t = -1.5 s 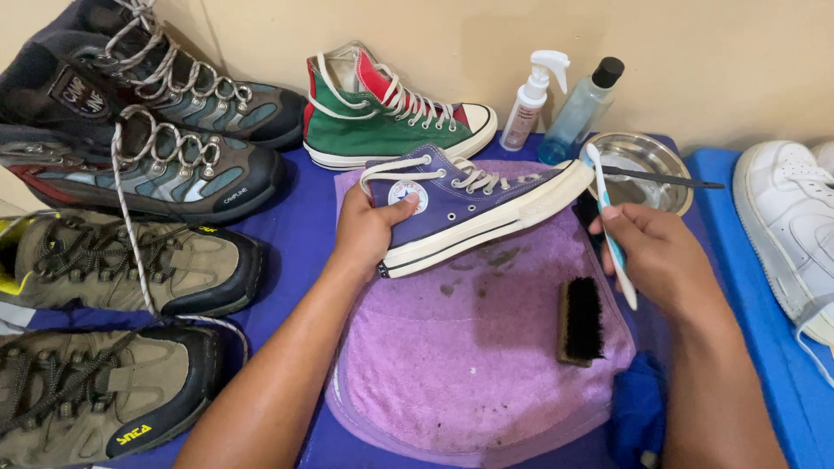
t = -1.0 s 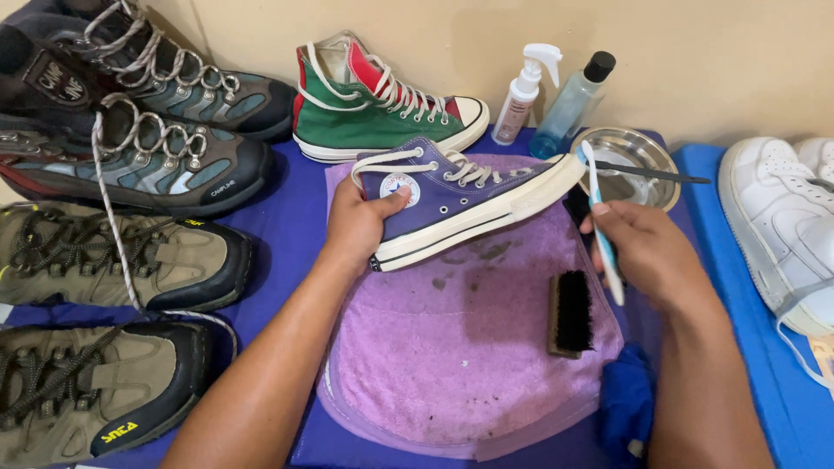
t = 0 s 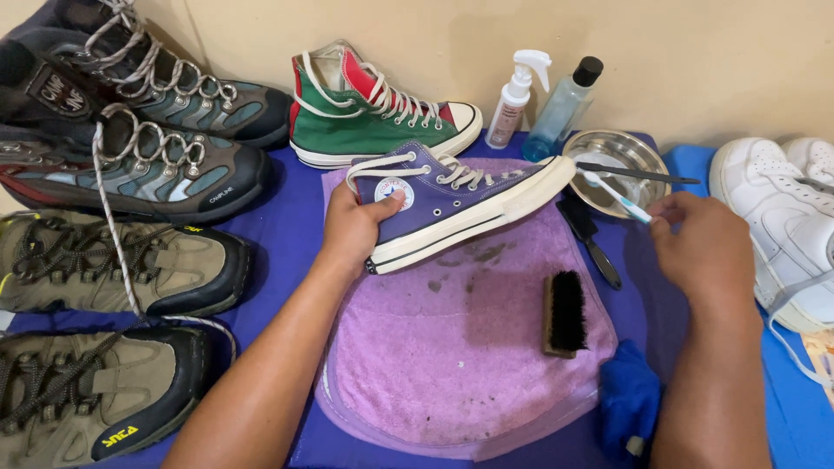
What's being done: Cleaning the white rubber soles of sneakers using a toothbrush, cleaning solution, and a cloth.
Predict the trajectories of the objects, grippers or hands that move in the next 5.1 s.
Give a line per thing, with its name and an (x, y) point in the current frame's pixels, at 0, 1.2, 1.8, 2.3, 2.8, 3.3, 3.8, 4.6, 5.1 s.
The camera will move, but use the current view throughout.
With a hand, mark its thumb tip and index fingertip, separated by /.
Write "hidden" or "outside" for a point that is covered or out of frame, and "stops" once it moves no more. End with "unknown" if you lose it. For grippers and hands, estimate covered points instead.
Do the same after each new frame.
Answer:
white and blue toothbrush: (645, 218) (668, 207) (635, 201) (644, 195) (635, 209) (610, 257) (639, 223) (729, 159) (708, 165)
right hand: (662, 223)/(651, 215) (707, 194)/(680, 201) (640, 204)/(640, 201) (635, 205)/(640, 185) (633, 215)/(628, 199) (615, 260)/(614, 264) (649, 217)/(627, 236) (706, 164)/(705, 150) (712, 167)/(684, 159)

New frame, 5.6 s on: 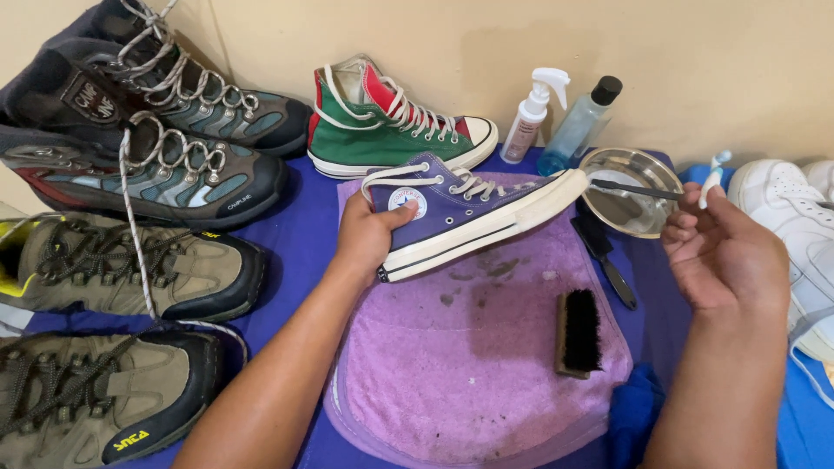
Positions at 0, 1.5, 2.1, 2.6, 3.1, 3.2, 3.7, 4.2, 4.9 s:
black toothbrush: (648, 191) (648, 191) (652, 192) (646, 205) (676, 187) (689, 181) (689, 195) (679, 209) (617, 197)
right hand: (708, 187)/(700, 191) (685, 210)/(679, 200) (672, 212)/(674, 183) (658, 213)/(660, 205) (689, 203)/(685, 209) (695, 202)/(694, 200) (693, 208)/(689, 202) (683, 201)/(674, 213) (624, 193)/(622, 204)

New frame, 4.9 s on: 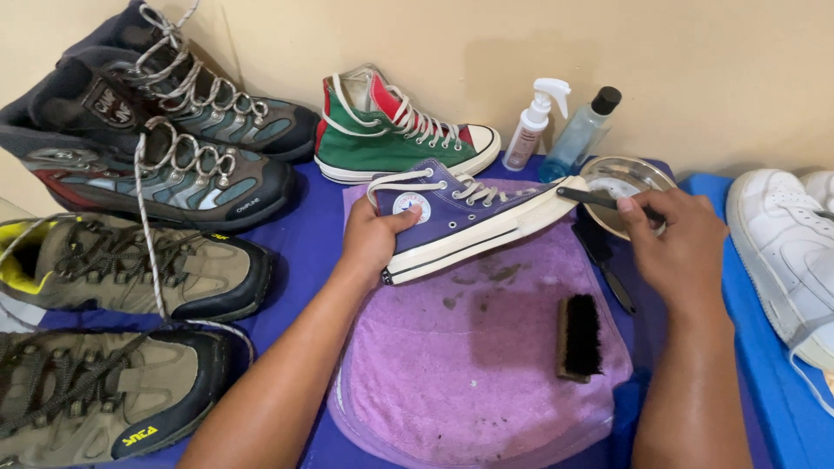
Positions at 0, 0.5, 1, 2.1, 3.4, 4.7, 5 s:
black toothbrush: (618, 205) (595, 212) (601, 210) (569, 224) (592, 217) (624, 209) (623, 203)
right hand: (624, 201)/(623, 211) (596, 206)/(601, 212) (604, 205)/(607, 206) (570, 218)/(572, 217) (591, 216)/(611, 210) (629, 207)/(658, 209) (630, 199)/(654, 204)

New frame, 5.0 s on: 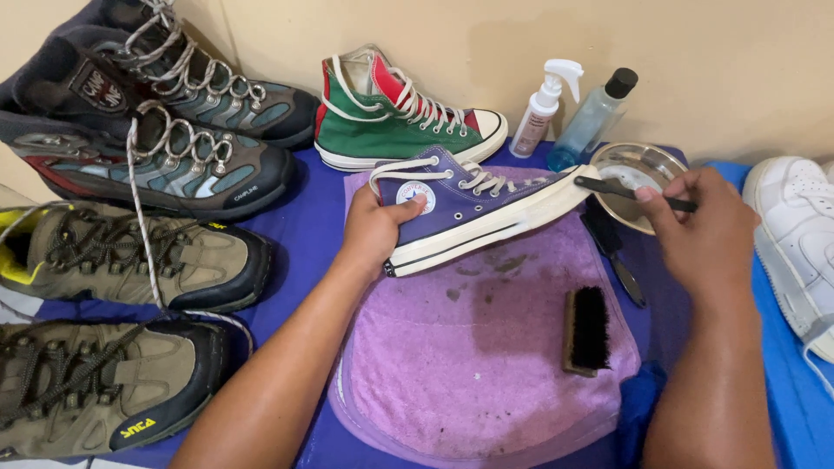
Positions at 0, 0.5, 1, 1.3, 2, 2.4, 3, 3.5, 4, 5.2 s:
black toothbrush: (636, 194) (587, 216) (642, 199) (649, 199) (638, 195) (639, 202) (631, 202) (581, 216) (640, 202) (584, 216)
right hand: (643, 189)/(669, 195) (587, 213)/(607, 217) (649, 194)/(667, 201) (644, 196)/(663, 200) (645, 194)/(660, 196) (630, 202)/(643, 202) (638, 197)/(653, 204) (586, 214)/(601, 212) (645, 198)/(663, 202) (587, 213)/(600, 214)

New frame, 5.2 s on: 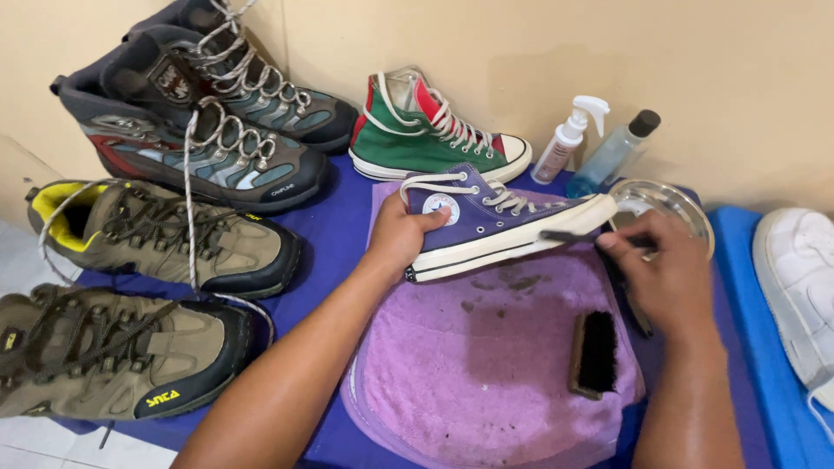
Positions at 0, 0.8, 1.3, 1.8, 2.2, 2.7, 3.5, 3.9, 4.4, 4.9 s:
black toothbrush: (601, 240) (646, 223) (611, 233) (640, 232) (636, 235) (606, 238) (641, 229) (656, 226) (629, 235) (638, 240)
right hand: (604, 237)/(617, 239) (652, 221)/(664, 230) (617, 229)/(622, 238) (648, 228)/(654, 231) (648, 234)/(653, 230) (616, 234)/(621, 233) (649, 230)/(652, 230) (663, 223)/(673, 231) (632, 232)/(634, 239) (643, 233)/(640, 263)

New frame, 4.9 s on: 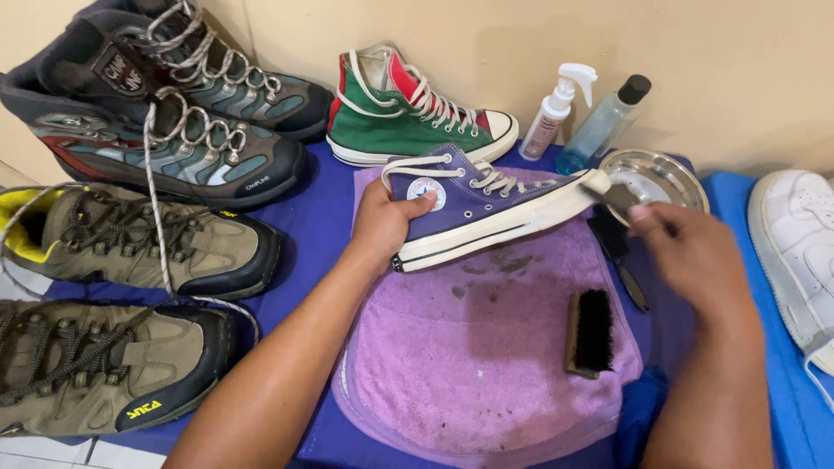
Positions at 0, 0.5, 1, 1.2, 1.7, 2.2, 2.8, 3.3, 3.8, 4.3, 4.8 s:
black toothbrush: (631, 216) (624, 223) (627, 224) (625, 224) (644, 209) (627, 215) (628, 221) (631, 213) (625, 220) (612, 231) (572, 287)
right hand: (635, 209)/(633, 239) (630, 218)/(630, 251) (633, 219)/(635, 255) (630, 220)/(635, 256) (647, 210)/(644, 244) (633, 217)/(635, 251) (634, 215)/(636, 250) (638, 212)/(638, 244) (630, 214)/(630, 249) (617, 226)/(623, 262) (577, 295)/(559, 303)

